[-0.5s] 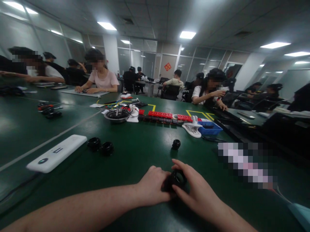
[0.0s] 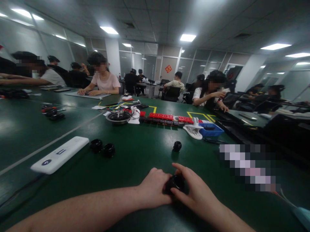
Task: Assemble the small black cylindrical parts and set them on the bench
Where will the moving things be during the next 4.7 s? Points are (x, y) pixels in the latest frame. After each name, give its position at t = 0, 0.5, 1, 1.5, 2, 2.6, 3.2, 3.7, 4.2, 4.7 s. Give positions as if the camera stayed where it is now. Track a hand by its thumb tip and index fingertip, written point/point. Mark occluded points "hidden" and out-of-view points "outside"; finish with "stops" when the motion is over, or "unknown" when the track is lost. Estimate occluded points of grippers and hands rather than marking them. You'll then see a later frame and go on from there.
black ring collar: (177, 183) (178, 182) (177, 185) (179, 186) (179, 188) (178, 185) (181, 183) (180, 184) (177, 188) (179, 189)
right hand: (159, 188)/(153, 164) (157, 188)/(152, 161) (162, 193)/(148, 167) (157, 186)/(154, 161) (157, 190)/(153, 162) (159, 190)/(152, 165) (162, 190)/(154, 165) (160, 188)/(153, 164) (160, 195)/(148, 171) (159, 190)/(151, 178)

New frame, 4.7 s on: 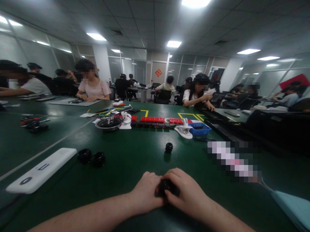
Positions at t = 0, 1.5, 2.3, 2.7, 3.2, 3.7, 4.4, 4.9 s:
right hand: (150, 191)/(142, 180) (148, 190)/(144, 170) (148, 187)/(145, 177) (151, 192)/(142, 184) (151, 195)/(141, 182) (148, 193)/(144, 168) (150, 191)/(142, 169) (151, 191)/(141, 173)

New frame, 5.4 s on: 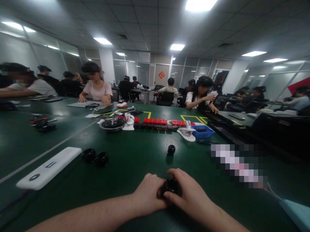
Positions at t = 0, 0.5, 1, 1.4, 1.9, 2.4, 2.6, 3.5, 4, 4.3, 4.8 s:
right hand: (149, 192)/(146, 172) (150, 194)/(146, 168) (154, 196)/(144, 169) (154, 192)/(146, 169) (153, 193)/(145, 172) (150, 196)/(145, 172) (154, 193)/(145, 171) (145, 196)/(141, 178) (153, 198)/(143, 170) (153, 196)/(144, 174) (151, 196)/(145, 171)

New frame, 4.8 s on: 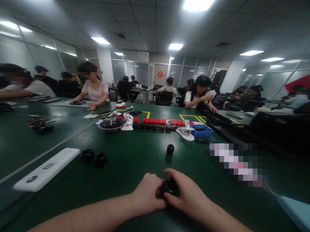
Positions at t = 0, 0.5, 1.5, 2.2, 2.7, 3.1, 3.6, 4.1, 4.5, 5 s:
left hand: (146, 201)/(142, 194) (146, 201)/(141, 194) (149, 203)/(142, 194) (147, 201)/(143, 194) (147, 200)/(142, 194) (145, 201)/(141, 194) (147, 200)/(141, 193) (148, 201)/(142, 194) (146, 200)/(143, 193) (148, 204)/(145, 189)
right hand: (150, 195)/(145, 171) (150, 195)/(144, 170) (151, 200)/(142, 171) (152, 200)/(141, 172) (155, 197)/(142, 173) (150, 195)/(143, 172) (148, 196)/(144, 168) (149, 199)/(142, 171) (152, 197)/(141, 176) (148, 198)/(143, 175)

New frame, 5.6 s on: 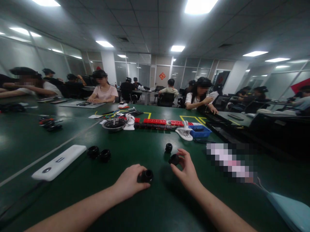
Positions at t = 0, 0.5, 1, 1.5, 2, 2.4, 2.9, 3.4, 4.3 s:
black threaded cylinder: (147, 177) (85, 168) (82, 168) stops
black ring collar: (174, 160) (171, 162) (169, 179) (157, 230) (80, 156) (83, 163) (87, 164) (81, 166) (81, 166)
black cylinder with collar: (169, 148) (169, 148) (169, 148) (169, 148) (169, 148) (169, 148) (169, 148) (169, 148) (167, 189)
left hand: (128, 183)/(128, 175) (60, 173)/(57, 168) (112, 184)/(115, 169) outside/(141, 220) (58, 158)/(49, 150) (64, 164)/(54, 159) (69, 166)/(58, 158) (147, 162)/(140, 150) (151, 201)/(148, 187)
right hand: (153, 162)/(158, 149) (148, 167)/(152, 151) (145, 184)/(143, 172) outside/(133, 206) (137, 193)/(132, 182) (139, 189)/(134, 179) (139, 190)/(134, 184) (144, 184)/(138, 182) (149, 173)/(146, 167)

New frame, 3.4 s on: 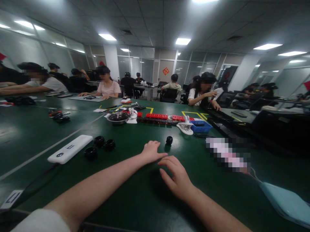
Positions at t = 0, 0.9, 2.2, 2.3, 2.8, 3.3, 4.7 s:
black cylinder with collar: (169, 140) (163, 174) (160, 167) stops
left hand: (147, 152)/(141, 141) (149, 184)/(147, 173) (146, 180)/(144, 169) (146, 179)/(144, 169) (146, 179)/(144, 168) (146, 178)/(144, 168) (147, 177)/(144, 168)
right hand: (143, 168)/(138, 166) (148, 160)/(146, 154) (146, 175)/(142, 160) (145, 174)/(143, 161) (144, 175)/(141, 161) (147, 174)/(140, 160) (148, 169)/(144, 164)

